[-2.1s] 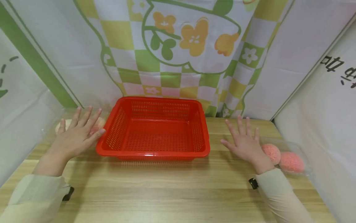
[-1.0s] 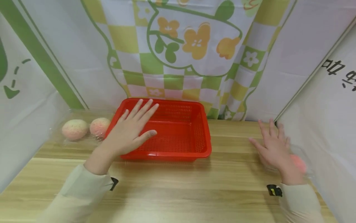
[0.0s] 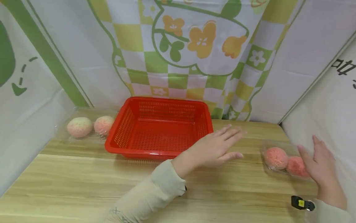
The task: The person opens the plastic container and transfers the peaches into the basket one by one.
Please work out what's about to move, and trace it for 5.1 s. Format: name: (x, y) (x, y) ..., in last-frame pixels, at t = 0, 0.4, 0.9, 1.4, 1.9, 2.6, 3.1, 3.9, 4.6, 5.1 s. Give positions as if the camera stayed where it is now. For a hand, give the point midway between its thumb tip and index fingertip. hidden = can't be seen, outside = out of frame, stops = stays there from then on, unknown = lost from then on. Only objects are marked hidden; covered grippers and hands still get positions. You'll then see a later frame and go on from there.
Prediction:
clear plastic clamshell container: (288, 160) (288, 160) (288, 160) (288, 158) (287, 159) (284, 159) (279, 157) (268, 155) (248, 158) (241, 161)
pink peach: (298, 167) (298, 167) (298, 167) (297, 165) (297, 166) (294, 166) (289, 163) (278, 160) (259, 164) (252, 167)
pink peach: (276, 158) (276, 158) (276, 158) (276, 157) (276, 158) (272, 159) (268, 156) (255, 153) (237, 159) (231, 161)
left hand: (238, 143) (262, 154) (257, 148) (260, 151) (258, 150) (258, 157) (254, 151) (241, 150) (223, 157) (217, 159)
right hand: (300, 140) (307, 143) (310, 149) (307, 153) (305, 154) (296, 155) (290, 155) (277, 155) (259, 158) (253, 161)

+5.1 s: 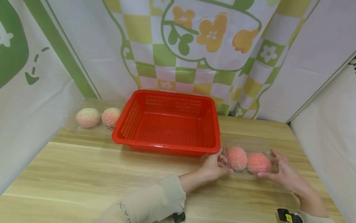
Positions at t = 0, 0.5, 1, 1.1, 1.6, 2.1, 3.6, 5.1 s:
pink peach: (259, 164) (259, 163) (264, 158) stops
right hand: (258, 160) (258, 157) (235, 159) (232, 161) (233, 162) (234, 162) (241, 160) (262, 157)

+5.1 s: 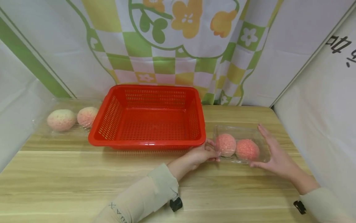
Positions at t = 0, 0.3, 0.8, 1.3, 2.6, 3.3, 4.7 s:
clear plastic clamshell container: (239, 144) (239, 144) (239, 144) (239, 144) (238, 143) (238, 142) (238, 136)
right hand: (247, 145) (248, 147) (247, 146) (247, 146) (249, 142) (253, 132) (252, 113)

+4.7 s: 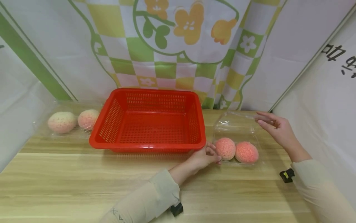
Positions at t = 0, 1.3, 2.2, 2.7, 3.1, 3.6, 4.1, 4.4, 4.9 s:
right hand: (251, 117) (250, 116) (248, 121) (254, 118) (252, 120) (241, 138) (236, 146) (234, 150) (235, 151)

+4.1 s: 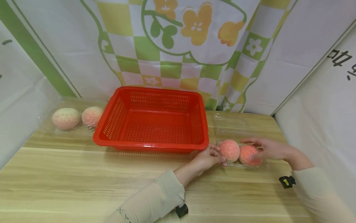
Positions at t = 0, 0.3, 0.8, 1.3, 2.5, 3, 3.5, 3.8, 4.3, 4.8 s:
pink peach: (251, 155) (250, 155) (250, 155) (250, 155) (255, 150) (256, 144) (249, 136) (239, 128) (219, 116) (203, 110)
right hand: (238, 148) (237, 152) (238, 153) (238, 153) (245, 146) (245, 141) (238, 134) (229, 127) (210, 116) (195, 110)

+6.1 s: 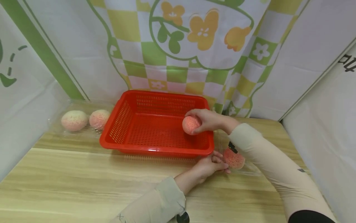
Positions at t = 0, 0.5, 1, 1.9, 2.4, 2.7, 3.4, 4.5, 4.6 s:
clear plastic clamshell container: (243, 156) (241, 158) (241, 159) (242, 158) (243, 150) (244, 148) stops
pink peach: (192, 125) (189, 130) stops
right hand: (184, 125) (181, 130) (180, 132) (182, 129) (197, 119) (214, 120) (234, 141) (229, 153) (229, 154)

